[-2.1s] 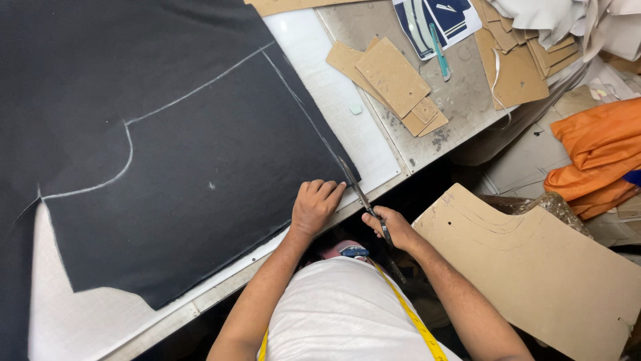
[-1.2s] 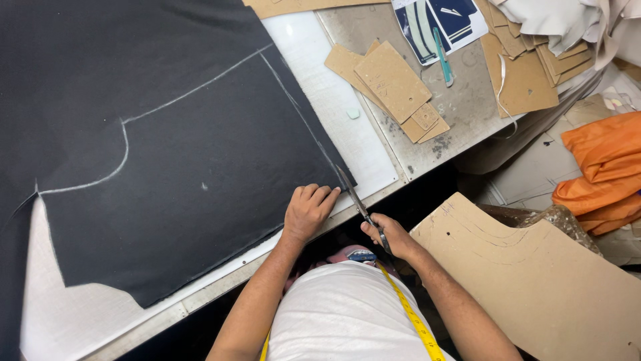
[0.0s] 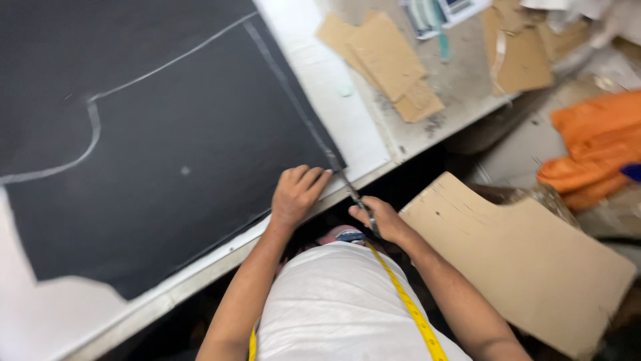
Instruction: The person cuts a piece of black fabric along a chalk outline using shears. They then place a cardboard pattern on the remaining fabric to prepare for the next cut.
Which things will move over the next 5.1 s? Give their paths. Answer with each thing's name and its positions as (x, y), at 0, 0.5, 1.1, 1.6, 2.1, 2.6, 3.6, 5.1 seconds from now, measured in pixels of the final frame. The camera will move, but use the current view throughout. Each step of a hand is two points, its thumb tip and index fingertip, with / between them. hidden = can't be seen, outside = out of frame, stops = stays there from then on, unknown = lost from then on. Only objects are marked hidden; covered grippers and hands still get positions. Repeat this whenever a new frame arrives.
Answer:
tailor's shears with black handles: (353, 193) (376, 194) (501, 294) (480, 358) (499, 348) (454, 269) (403, 218) (351, 170)
large cardboard bodice pattern: (521, 261) (521, 261) (550, 246) (618, 239) (524, 234) (511, 208) stops
left hand: (319, 183)/(329, 169) (355, 172)/(362, 168) (492, 209)/(517, 180) (613, 236)/(635, 231) (479, 232)/(508, 232) (445, 216)/(465, 211) (336, 167)/(336, 159) (316, 157)/(322, 146)
right hand: (349, 209)/(361, 214) (370, 209)/(376, 219) (495, 318)/(466, 296) (465, 357)/(450, 349) (481, 345)/(464, 336) (444, 282)/(446, 289) (400, 241)/(412, 245) (349, 183)/(355, 195)

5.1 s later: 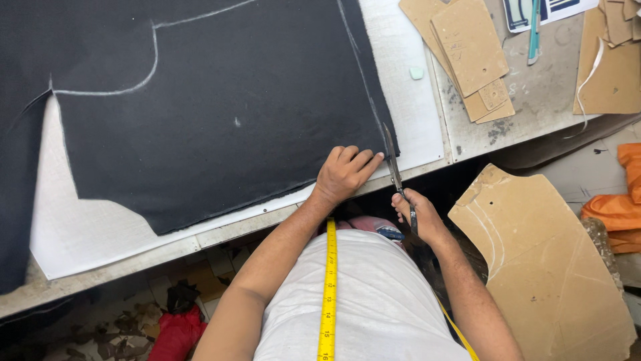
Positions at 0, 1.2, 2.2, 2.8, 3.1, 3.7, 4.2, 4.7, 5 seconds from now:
tailor's shears with black handles: (398, 182) (401, 180) (387, 132) (381, 114) (372, 85) (369, 68) (360, 60) (351, 37) (350, 38)
right hand: (394, 195)/(394, 207) (400, 198)/(405, 214) (381, 144)/(385, 165) (377, 126)/(387, 152) (368, 99)/(379, 130) (365, 80)/(377, 107) (355, 75)/(378, 99) (341, 53)/(366, 76) (345, 49)/(362, 79)

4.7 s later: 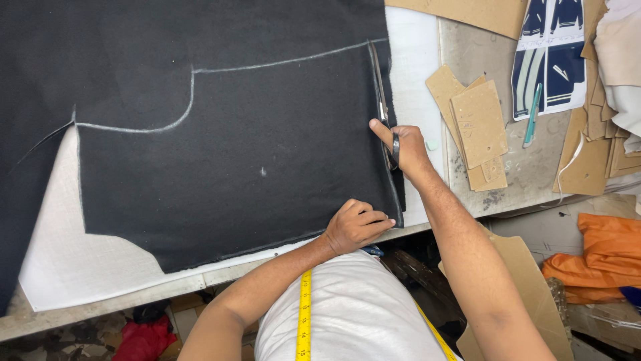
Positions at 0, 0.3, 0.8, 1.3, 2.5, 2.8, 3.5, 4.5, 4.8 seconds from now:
tailor's shears with black handles: (384, 112) (383, 113) (384, 116) (426, 88) (393, 32) (388, 27) (388, 30) (366, 24) (352, 26)
chalk-outlined black fabric panel: (256, 166) (256, 166) (256, 166) (256, 166) (226, 183) (227, 185) (224, 188) stops
left hand: (387, 229)/(392, 223) (390, 230)/(393, 222) (390, 224)/(386, 213) (337, 72)/(327, 63) (344, 77)/(341, 69) (343, 77)/(342, 65) (354, 76)/(338, 86) (323, 75)/(324, 88) (322, 75)/(324, 87)
right hand: (371, 124)/(391, 149) (376, 121)/(387, 151) (390, 125)/(395, 153) (435, 87)/(442, 111) (409, 39)/(428, 34) (405, 33)/(427, 26) (404, 34)/(425, 32) (383, 39)/(408, 23) (368, 40)/(381, 28)

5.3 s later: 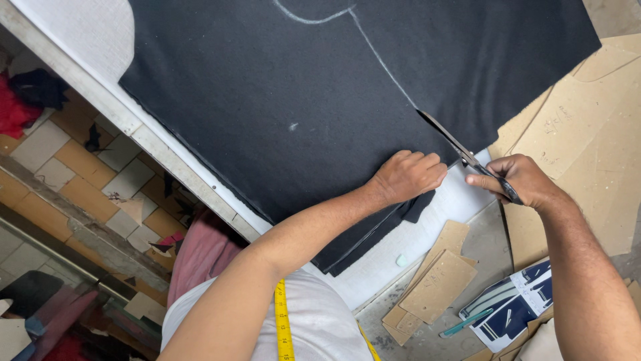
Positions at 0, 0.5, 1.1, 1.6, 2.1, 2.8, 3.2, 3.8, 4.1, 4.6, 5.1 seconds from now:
tailor's shears with black handles: (471, 160) (460, 146) (445, 131) (434, 121) (414, 101) (400, 81) (397, 74) (419, 68) (434, 29) (438, 8) (436, 18)
chalk-outlined black fabric panel: (290, 121) (292, 116) (289, 115) (292, 116) (294, 116) (301, 119) (304, 119) (308, 122) (305, 130) (308, 141) (309, 148)
right hand: (468, 180)/(489, 191) (455, 162)/(472, 176) (445, 147)/(464, 166) (430, 139)/(454, 157) (412, 112)/(428, 137) (396, 90)/(411, 118) (394, 83)/(407, 112) (422, 73)/(429, 98) (434, 46)/(449, 51) (454, 32)/(461, 16) (457, 34)/(462, 17)

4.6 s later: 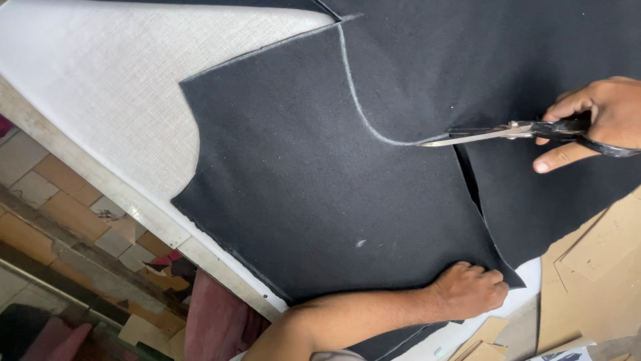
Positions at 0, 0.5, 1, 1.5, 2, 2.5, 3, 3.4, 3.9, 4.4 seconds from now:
tailor's shears with black handles: (526, 129) (517, 132) (528, 132) (521, 141) (511, 147) (480, 149) (479, 148) (474, 158) (455, 227) (453, 259)
chalk-outlined black fabric panel: (351, 226) (351, 233) (356, 231) (359, 230) (366, 228) (359, 235) (363, 230) (367, 229) (360, 284) (362, 298)
left hand: (495, 290)/(482, 293) (499, 293)/(488, 294) (504, 293)/(492, 295) (502, 294)/(489, 296) (512, 289)/(500, 291) (508, 292)/(496, 295) (507, 290)/(494, 293) (509, 298)/(500, 296) (293, 149)/(271, 130) (286, 155)/(263, 158)
right hand: (543, 169)/(550, 142) (542, 162)/(547, 138) (540, 170)/(553, 145) (533, 180)/(551, 158) (533, 177)/(548, 163) (501, 185)/(519, 166) (499, 183)/(527, 166) (483, 191)/(517, 184) (454, 254)/(478, 254) (451, 278)/(472, 294)

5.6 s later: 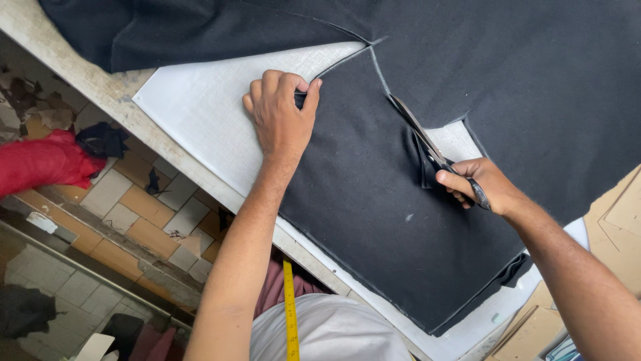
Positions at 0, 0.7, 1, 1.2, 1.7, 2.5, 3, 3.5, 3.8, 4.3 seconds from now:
tailor's shears with black handles: (439, 158) (418, 140) (415, 145) (410, 138) (402, 129) (412, 126) (444, 271) (481, 284) (512, 260) (546, 243)
chalk-outlined black fabric panel: (403, 207) (402, 206) (402, 208) (400, 207) (399, 206) (402, 200) (431, 190) (403, 162) (389, 149) (399, 165)
left hand: (318, 83)/(304, 90) (321, 84)/(306, 91) (319, 85)/(305, 92) (317, 85)/(303, 92) (316, 83)/(302, 91) (320, 83)/(303, 87) (382, 60)/(367, 51) unknown
right hand: (435, 175)/(450, 193) (414, 155)/(426, 181) (410, 160)/(421, 184) (407, 149)/(414, 178) (393, 142)/(408, 168) (409, 149)/(422, 173) (431, 285)/(434, 297) (463, 290)/(459, 308) (489, 270)/(490, 287) (501, 231)/(519, 233)

